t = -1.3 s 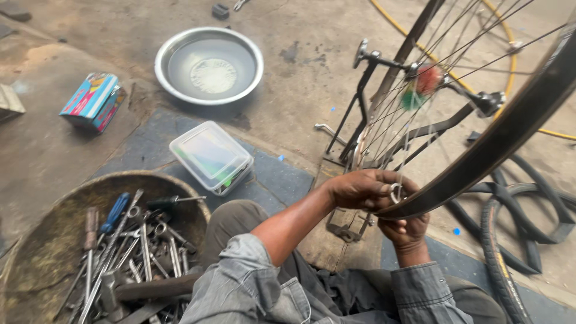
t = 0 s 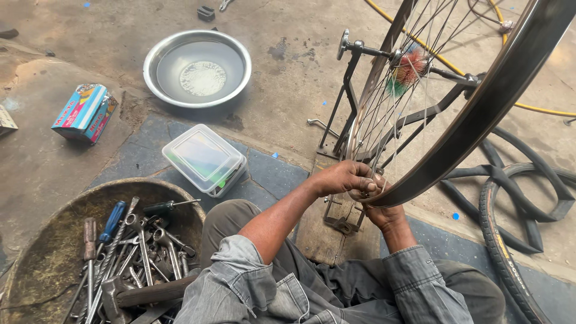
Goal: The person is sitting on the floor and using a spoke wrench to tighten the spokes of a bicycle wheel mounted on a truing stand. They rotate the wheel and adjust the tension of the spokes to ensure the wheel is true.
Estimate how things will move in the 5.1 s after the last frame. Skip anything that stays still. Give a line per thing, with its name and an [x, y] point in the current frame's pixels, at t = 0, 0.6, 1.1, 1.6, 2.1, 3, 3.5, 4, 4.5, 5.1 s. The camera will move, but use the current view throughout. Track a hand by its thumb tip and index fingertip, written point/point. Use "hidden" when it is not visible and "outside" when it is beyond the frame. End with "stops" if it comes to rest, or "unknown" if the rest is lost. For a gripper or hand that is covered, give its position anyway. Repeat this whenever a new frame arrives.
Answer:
bicycle wheel: [414, 70] [420, 84] [432, 140] [432, 151] [428, 157] [433, 154] [438, 133] [432, 93] [419, 111] [425, 88]
round metal spoke wrench: [371, 184] [361, 180] [364, 180] [375, 168] [369, 179] [380, 184] [390, 188] [378, 187] hidden hidden
left hand: [376, 186]/[374, 186] [363, 186]/[363, 174] [358, 175]/[364, 172] [368, 165]/[376, 163] [364, 177]/[372, 173] [379, 181]/[369, 181] [379, 182]/[400, 177] [384, 201]/[371, 186] [367, 182]/[364, 168] [368, 174]/[363, 167]
right hand: [376, 175]/[367, 175] [370, 176]/[364, 173] [359, 179]/[361, 173] [374, 176]/[371, 172] [366, 182]/[364, 168] [369, 180]/[368, 175] [389, 177]/[375, 171] [378, 180]/[372, 178] [365, 183]/[364, 179] [375, 183]/[367, 185]

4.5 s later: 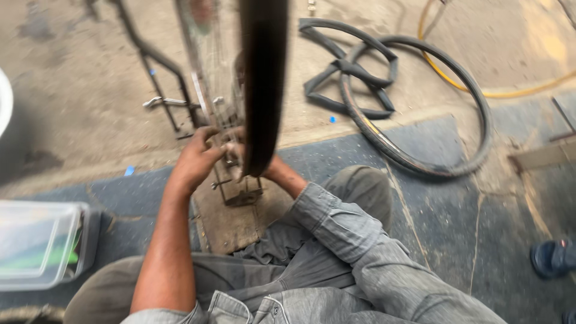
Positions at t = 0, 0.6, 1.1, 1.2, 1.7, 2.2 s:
bicycle wheel: [229, 45] [218, 15] [223, 15] [223, 11] [221, 2] [213, 4]
left hand: [228, 148]/[218, 134] [223, 140]/[217, 133] [236, 143]/[210, 118] [236, 144]/[211, 115] [232, 137]/[212, 118] [226, 132]/[212, 121]
right hand: [228, 149]/[226, 144] [238, 142]/[233, 147] [245, 138]/[241, 141] [247, 139]/[243, 141] [252, 129]/[245, 130] [257, 165]/[253, 153]

